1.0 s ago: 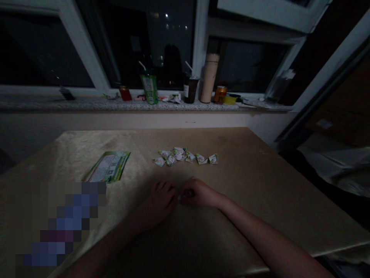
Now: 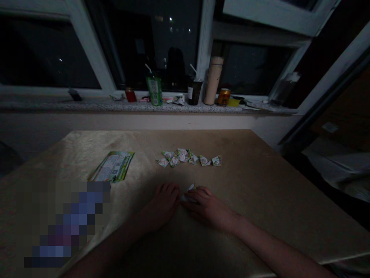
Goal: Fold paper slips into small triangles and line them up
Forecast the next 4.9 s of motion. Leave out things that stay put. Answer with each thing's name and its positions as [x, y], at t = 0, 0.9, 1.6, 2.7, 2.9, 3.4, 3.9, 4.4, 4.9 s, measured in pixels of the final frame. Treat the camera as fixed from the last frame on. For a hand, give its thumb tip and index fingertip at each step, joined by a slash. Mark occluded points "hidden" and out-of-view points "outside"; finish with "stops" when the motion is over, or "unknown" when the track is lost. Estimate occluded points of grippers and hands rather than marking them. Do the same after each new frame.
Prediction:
left hand: [177, 200]/[180, 199] [176, 195]/[178, 192] [175, 194]/[184, 182] [174, 195]/[182, 184] [174, 196]/[183, 183] [174, 196]/[182, 184] [180, 203]/[185, 186] stops
right hand: [190, 214]/[181, 205] [190, 215]/[181, 201] [191, 212]/[181, 202] [187, 216]/[178, 200] [187, 220]/[178, 200] [188, 219]/[179, 200] [189, 212]/[179, 200] [194, 195]/[194, 180] [192, 196]/[192, 183]

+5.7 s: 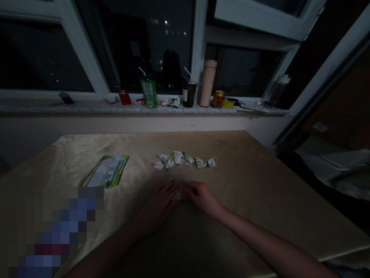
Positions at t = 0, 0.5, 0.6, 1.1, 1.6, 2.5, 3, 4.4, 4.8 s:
green and white paper slip: [180, 194] [182, 190] [182, 191] [179, 195] [179, 200] [181, 201] [182, 202] [183, 199] [184, 200]
left hand: [176, 200]/[183, 187] [179, 205]/[186, 190] [179, 208]/[185, 189] [177, 195]/[181, 195] [176, 197]/[179, 190] [173, 201]/[183, 194] [171, 204]/[184, 196] [177, 205]/[184, 197] [177, 202]/[185, 194]
right hand: [183, 190]/[182, 193] [182, 188]/[181, 183] [182, 189]/[181, 183] [180, 192]/[178, 188] [182, 200]/[178, 193] [188, 202]/[181, 196] [189, 201]/[180, 197] [188, 203]/[186, 199] [190, 200]/[184, 195]

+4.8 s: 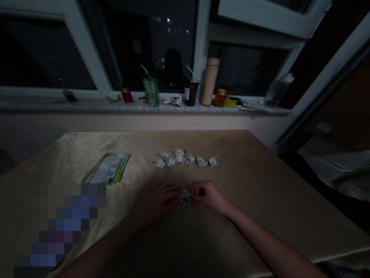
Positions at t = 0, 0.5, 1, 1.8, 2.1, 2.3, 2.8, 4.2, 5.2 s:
green and white paper slip: [184, 198] [180, 193] [181, 191] [181, 190] [181, 188] [181, 189] [179, 189] [185, 201] [180, 194]
left hand: [178, 200]/[185, 191] [176, 192]/[182, 183] [173, 192]/[181, 185] [176, 195]/[180, 190] [177, 193]/[178, 190] [178, 195]/[178, 192] [180, 199]/[182, 192] [182, 197]/[182, 203] [176, 190]/[179, 192]
right hand: [190, 197]/[185, 193] [184, 193]/[179, 188] [187, 191]/[181, 188] [187, 193]/[185, 192] [183, 195]/[189, 184] [180, 198]/[186, 189] [182, 197]/[186, 190] [183, 190]/[185, 195] [187, 191]/[184, 183]

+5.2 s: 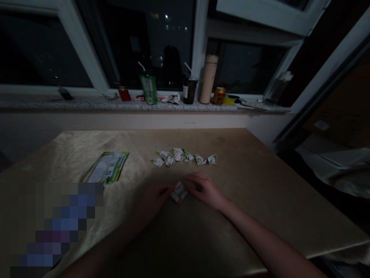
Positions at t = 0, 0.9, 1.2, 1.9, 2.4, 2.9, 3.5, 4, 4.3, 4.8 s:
left hand: [174, 189]/[178, 191] [179, 206]/[186, 195] [182, 224]/[186, 193] [184, 221]/[188, 191] [182, 220]/[187, 192] [182, 220]/[187, 193] [180, 220]/[184, 189] [181, 223]/[185, 194] [181, 229]/[184, 195] [181, 231]/[181, 197]
right hand: [186, 190]/[182, 181] [189, 195]/[183, 192] [187, 196]/[180, 187] [186, 200]/[181, 187] [191, 200]/[183, 191] [194, 205]/[186, 193] [190, 213]/[180, 202] stops

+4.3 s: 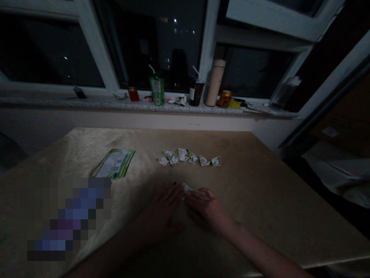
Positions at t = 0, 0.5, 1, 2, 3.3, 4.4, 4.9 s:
left hand: [184, 227]/[188, 194] [184, 228]/[184, 196] [179, 230]/[187, 199] [178, 230]/[186, 203] [184, 200]/[183, 194] [182, 199]/[184, 192] [182, 192]/[184, 189]
right hand: [190, 212]/[182, 202] [190, 212]/[182, 201] [191, 212]/[182, 202] [190, 218]/[182, 203] [194, 214]/[184, 200] [186, 203]/[189, 195] [186, 190]/[188, 190]

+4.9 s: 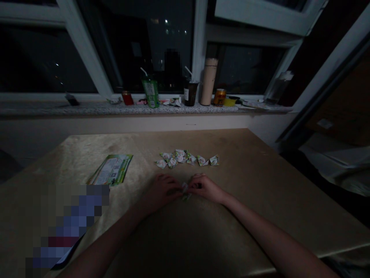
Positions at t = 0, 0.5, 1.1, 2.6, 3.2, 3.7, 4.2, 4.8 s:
left hand: [182, 194]/[183, 191] [181, 187]/[181, 189] [191, 211]/[190, 193] [192, 220]/[189, 195] [193, 220]/[189, 190] [195, 220]/[190, 192] [193, 220]/[191, 191] [191, 220]/[192, 190]
right hand: [186, 192]/[188, 192] [186, 185]/[189, 190] [186, 184]/[189, 187] [189, 183]/[190, 185] [188, 182]/[190, 185] [197, 199]/[190, 192] [196, 200]/[190, 191] [197, 196]/[191, 189]

